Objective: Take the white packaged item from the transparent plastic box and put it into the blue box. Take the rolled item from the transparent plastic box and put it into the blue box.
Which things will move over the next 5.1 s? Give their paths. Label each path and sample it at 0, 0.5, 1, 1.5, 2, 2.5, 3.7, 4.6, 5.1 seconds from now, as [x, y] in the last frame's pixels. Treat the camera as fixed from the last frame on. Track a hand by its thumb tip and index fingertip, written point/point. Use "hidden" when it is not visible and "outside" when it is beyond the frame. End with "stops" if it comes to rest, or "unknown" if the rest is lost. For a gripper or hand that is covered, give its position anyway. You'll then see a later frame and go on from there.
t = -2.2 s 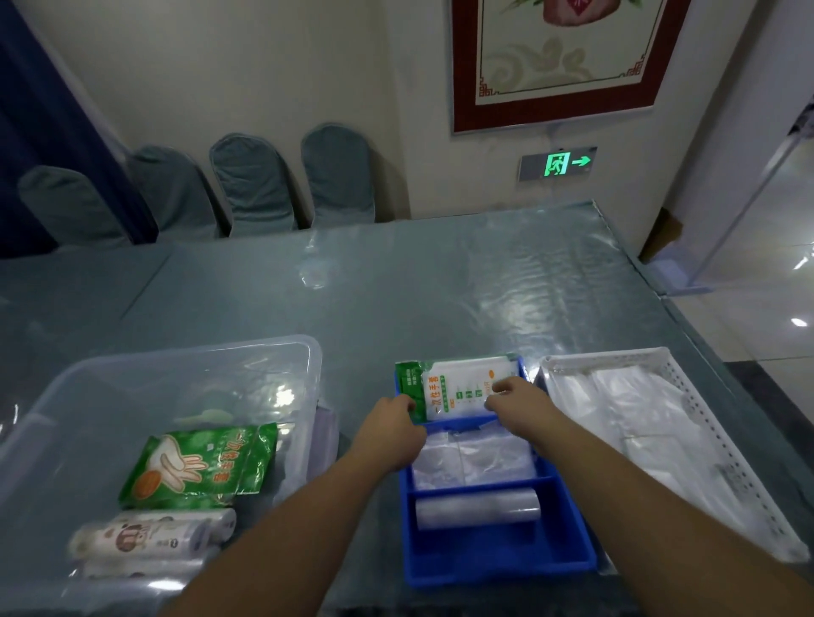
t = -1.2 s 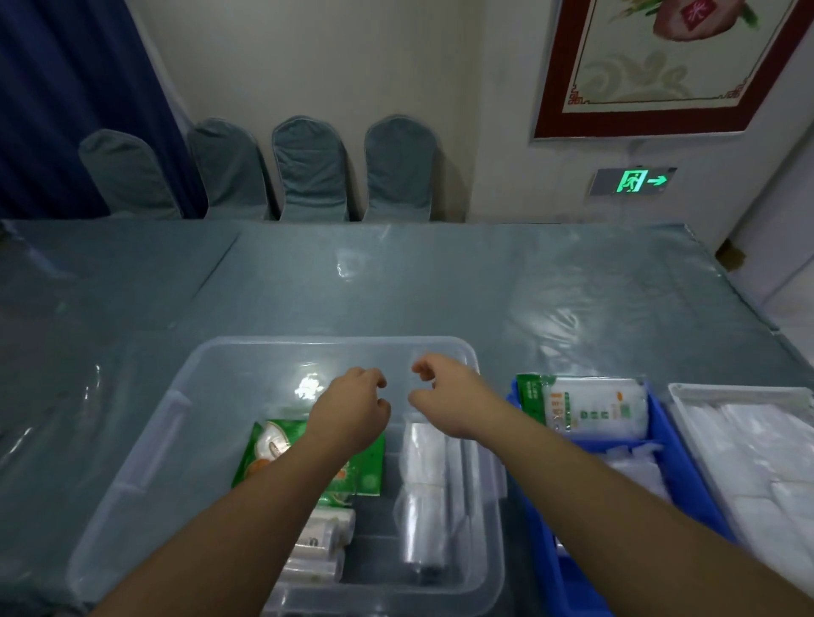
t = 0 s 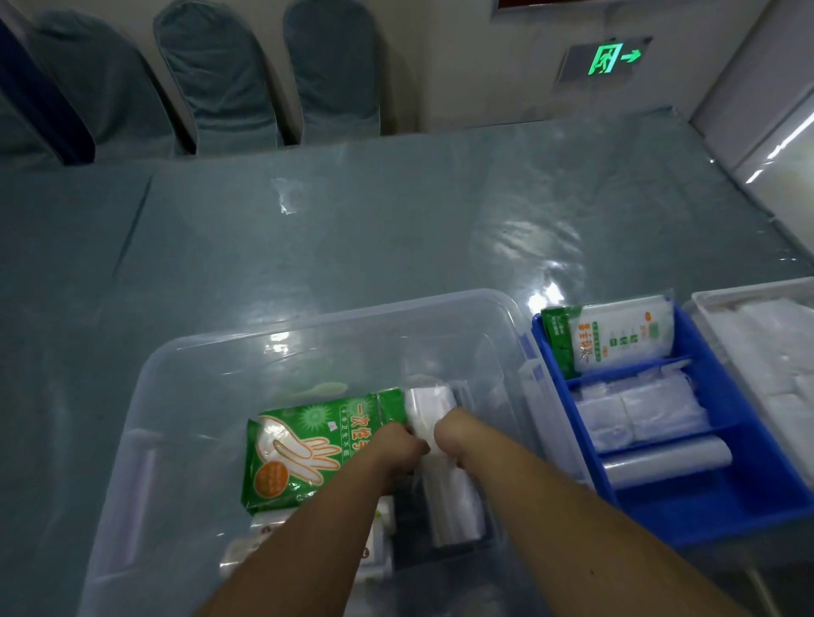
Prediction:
white bundle of plastic bags: [443, 467] [425, 456] [403, 428] [481, 405] [622, 345] [685, 367] [649, 414] stops
left hand: [419, 459]/[422, 461] [416, 444]/[425, 439] [376, 413]/[370, 412] [401, 337]/[404, 347] [537, 331]/[524, 322] [624, 374]/[619, 375] [621, 396]/[600, 377] [505, 349]/[493, 316] [342, 424]/[339, 396]
right hand: [437, 438]/[435, 438] [438, 436]/[428, 429] [417, 456]/[405, 434] [509, 434]/[480, 418] [709, 354]/[684, 347] [760, 360]/[752, 354] [736, 372]/[713, 342] [574, 326]/[563, 281] [403, 421]/[396, 380]

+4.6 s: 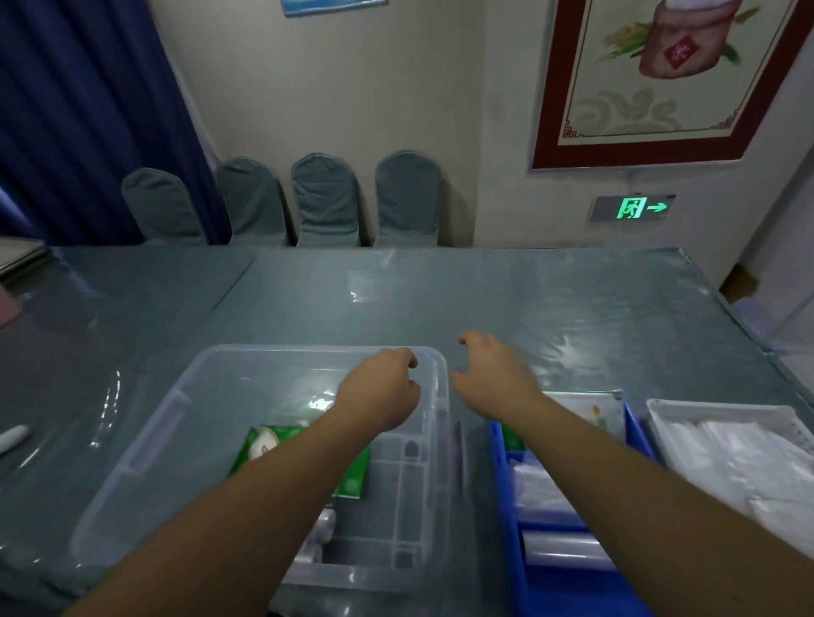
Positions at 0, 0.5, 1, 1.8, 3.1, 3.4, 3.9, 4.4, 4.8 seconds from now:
white roll with brown label: [309, 545] [309, 545] [309, 537] [325, 521] [476, 362] [530, 379] [586, 483] [582, 566] [589, 591]
left hand: [409, 378]/[413, 358] [298, 418]/[306, 402] [227, 517]/[243, 489] [233, 519]/[249, 497] [412, 356]/[403, 357] [478, 365]/[476, 366] [540, 476]/[535, 473] [541, 560]/[536, 555] [549, 568]/[534, 564]
right hand: [458, 369]/[465, 341] [336, 421]/[345, 396] [293, 517]/[306, 493] [307, 516]/[314, 494] [533, 359]/[536, 351] [610, 383]/[609, 374] [679, 494]/[679, 474] [669, 580]/[667, 556] [662, 596]/[658, 582]

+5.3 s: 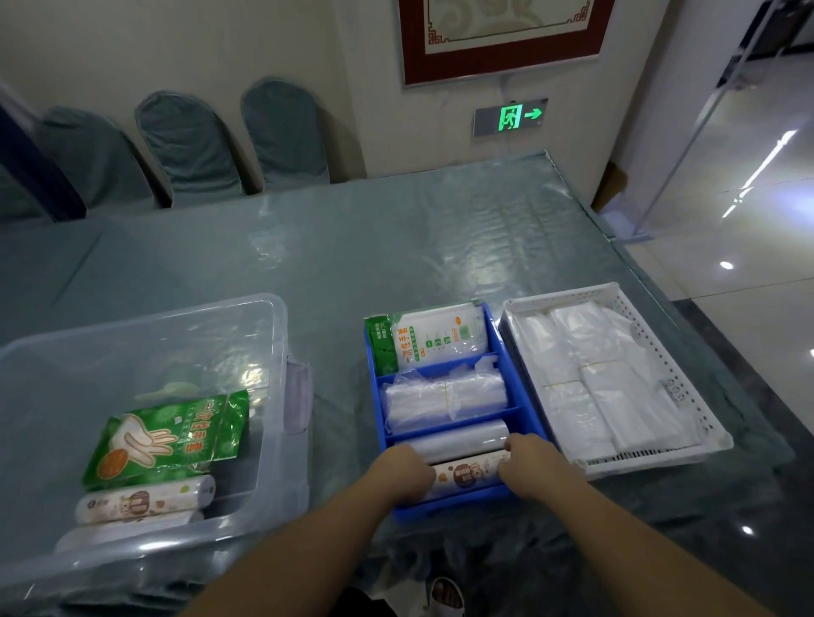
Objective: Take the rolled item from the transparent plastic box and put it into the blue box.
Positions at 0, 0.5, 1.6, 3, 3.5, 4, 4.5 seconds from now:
white roll with brown label: [467, 473] [450, 478] stops
white roll with brown label: [145, 501] [145, 501] [145, 501] [149, 499] [182, 461] [182, 388] [240, 317]
left hand: [423, 471]/[415, 476] [399, 410]/[397, 402] [134, 431]/[152, 408] [109, 482]/[109, 480] [119, 475]/[115, 458] [112, 413]/[117, 407] [147, 330]/[161, 326]
right hand: [498, 467]/[501, 453] [444, 386]/[445, 370] [186, 419]/[192, 395] [170, 486]/[186, 486] [199, 451]/[209, 448] [211, 377]/[215, 375] [261, 312]/[267, 304]

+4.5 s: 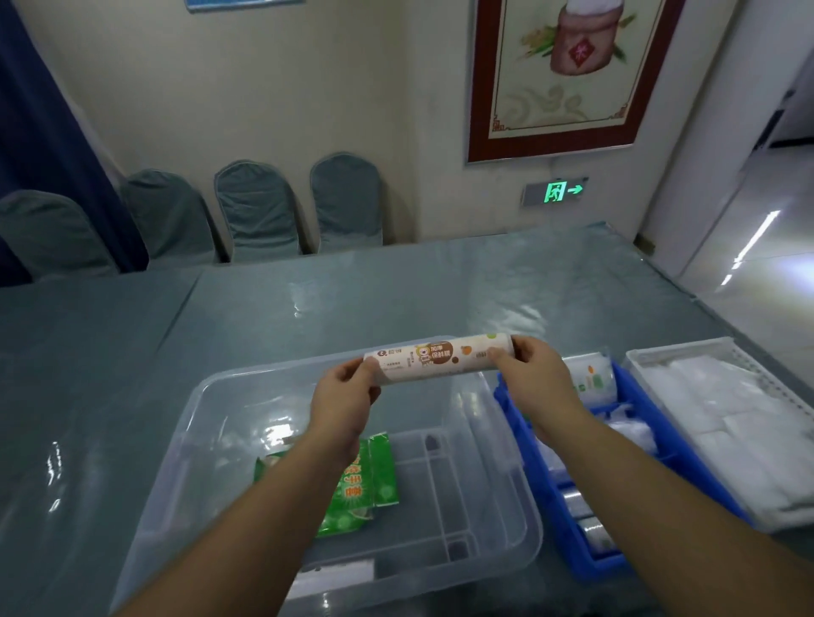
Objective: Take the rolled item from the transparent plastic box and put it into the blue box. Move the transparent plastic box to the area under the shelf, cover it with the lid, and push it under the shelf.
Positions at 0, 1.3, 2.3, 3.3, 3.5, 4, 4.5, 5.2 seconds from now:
white roll with brown label: [439, 356] [664, 468] [667, 496] [643, 519] stops
left hand: [370, 364]/[372, 362] [585, 479]/[581, 463] [597, 500]/[595, 501] [464, 398]/[456, 372] [392, 410]/[388, 382] [230, 461]/[225, 424] [182, 470]/[151, 466] [174, 486]/[171, 480]
right hand: [496, 348]/[493, 342] [702, 459]/[693, 442] [688, 487]/[678, 471] [527, 376]/[525, 356] [479, 374]/[494, 356] [474, 412]/[500, 400] [479, 412]/[503, 414] [485, 414]/[495, 414]

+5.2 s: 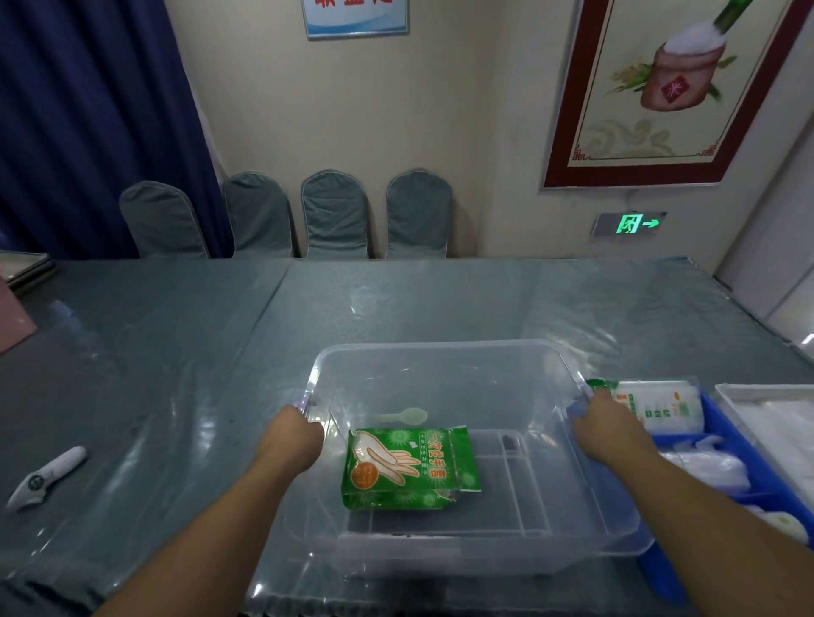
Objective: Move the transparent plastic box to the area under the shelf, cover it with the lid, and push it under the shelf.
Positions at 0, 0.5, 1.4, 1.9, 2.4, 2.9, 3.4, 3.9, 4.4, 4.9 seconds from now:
transparent plastic box: [455, 455] [481, 419] outside outside outside outside outside outside outside outside
left hand: [308, 431]/[302, 427] [322, 363]/[325, 347] outside/[789, 437] outside outside outside outside outside outside outside
right hand: [585, 414]/[594, 416] [642, 380]/[649, 366] outside unknown

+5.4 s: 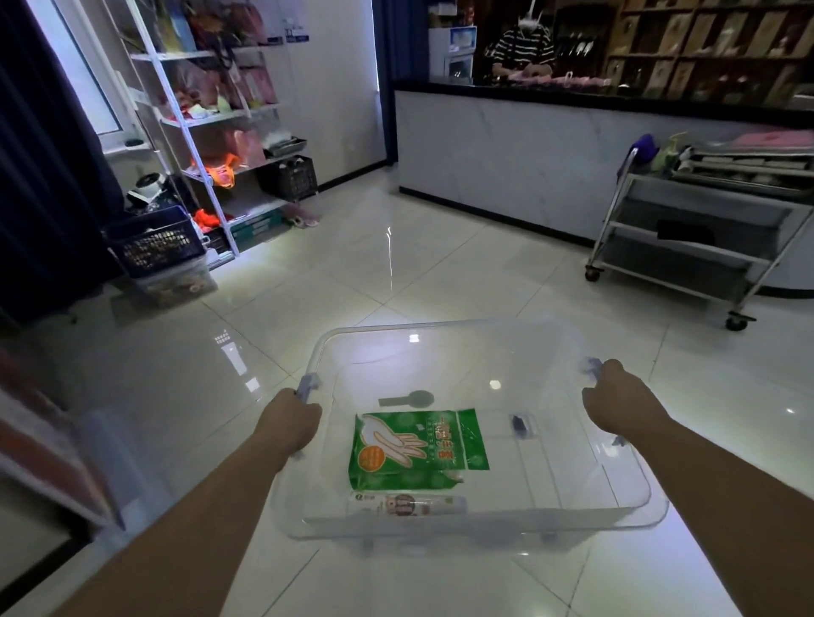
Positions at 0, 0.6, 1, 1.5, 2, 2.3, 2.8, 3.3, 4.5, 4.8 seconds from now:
transparent plastic box: [458, 435] [425, 293] [403, 246] [376, 202] [361, 176] [351, 161] [329, 150] [316, 144] [275, 143] [272, 149]
left hand: [312, 410]/[304, 408] [327, 293]/[322, 297] [325, 249]/[321, 252] [312, 200]/[310, 202] [309, 173]/[305, 177] [304, 160]/[299, 165] [285, 151]/[283, 153] [277, 144]/[274, 146] [242, 147]/[240, 149] [239, 152]/[241, 152]
right hand: [600, 393]/[600, 376] [501, 259]/[501, 254] [464, 214]/[467, 212] [433, 185]/[436, 183] [405, 159]/[409, 159] [387, 142]/[390, 141] [363, 134]/[366, 134] [345, 132]/[348, 131] [298, 134]/[300, 134] [293, 142]/[294, 143]

